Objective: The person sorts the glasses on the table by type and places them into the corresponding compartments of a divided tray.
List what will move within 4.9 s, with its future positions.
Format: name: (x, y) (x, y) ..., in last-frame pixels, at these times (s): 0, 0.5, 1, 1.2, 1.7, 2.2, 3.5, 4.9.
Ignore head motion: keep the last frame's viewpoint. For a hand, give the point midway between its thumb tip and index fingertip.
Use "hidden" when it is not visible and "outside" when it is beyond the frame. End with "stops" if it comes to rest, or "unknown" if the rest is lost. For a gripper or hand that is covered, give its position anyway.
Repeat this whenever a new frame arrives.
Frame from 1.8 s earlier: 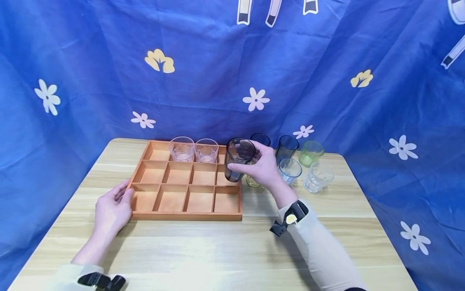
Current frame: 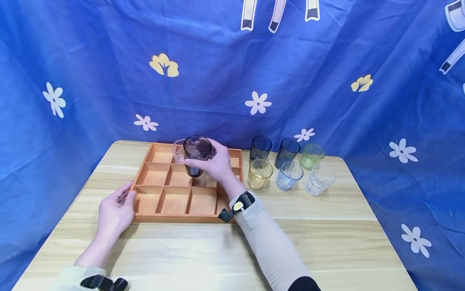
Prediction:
smoky gray glass: (196, 156) (184, 160) (179, 165) stops
right hand: (178, 151) (164, 156) (159, 161) (161, 164) (161, 167) (161, 168) (197, 166) (244, 164)

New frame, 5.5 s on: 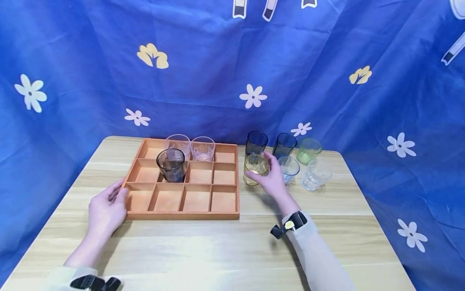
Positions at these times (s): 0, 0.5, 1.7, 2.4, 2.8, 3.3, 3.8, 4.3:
amber yellow glass: (256, 169) (256, 168) (250, 164) (232, 169) (218, 172) (197, 178) (179, 184) (170, 188)
right hand: (243, 163) (241, 164) (233, 160) (214, 165) (198, 170) (177, 177) (159, 183) (151, 187)

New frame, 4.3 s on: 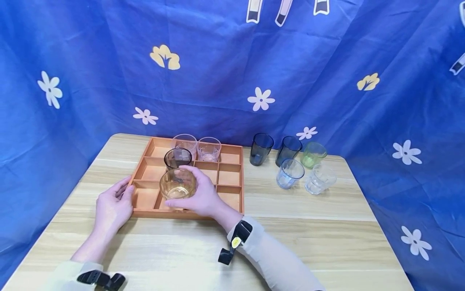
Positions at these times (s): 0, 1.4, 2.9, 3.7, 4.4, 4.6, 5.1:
amber yellow glass: (178, 187) (173, 192) stops
right hand: (159, 186) (157, 192) (173, 190) (215, 180) (247, 173) (253, 172) (274, 167)

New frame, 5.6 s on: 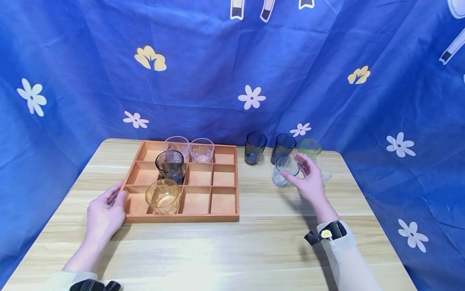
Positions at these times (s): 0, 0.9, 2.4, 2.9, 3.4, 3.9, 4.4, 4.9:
light blue glass: (285, 171) (286, 171) (275, 171) (258, 178) (237, 182) (219, 181) (202, 184) (196, 191)
right hand: (278, 163) (275, 166) (262, 167) (244, 174) (221, 179) (201, 180) (184, 184) (179, 191)

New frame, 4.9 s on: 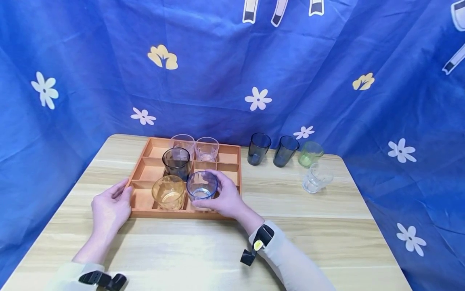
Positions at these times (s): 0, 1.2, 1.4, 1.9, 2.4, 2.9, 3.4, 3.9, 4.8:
right hand: (185, 188) (185, 192) (185, 192) (198, 187) (229, 180) (253, 176) (278, 172) (299, 169) (319, 170)

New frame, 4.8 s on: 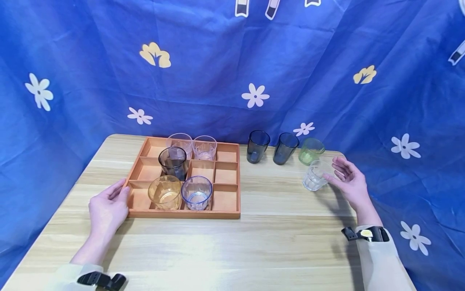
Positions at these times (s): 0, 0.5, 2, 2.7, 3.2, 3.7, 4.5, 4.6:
clear colorless glass: (318, 176) (318, 175) (314, 176) (303, 172) (285, 167) (266, 163) (241, 155) (238, 154)
right hand: (320, 168) (313, 173) (302, 172) (291, 168) (276, 165) (257, 161) (232, 153) (229, 152)

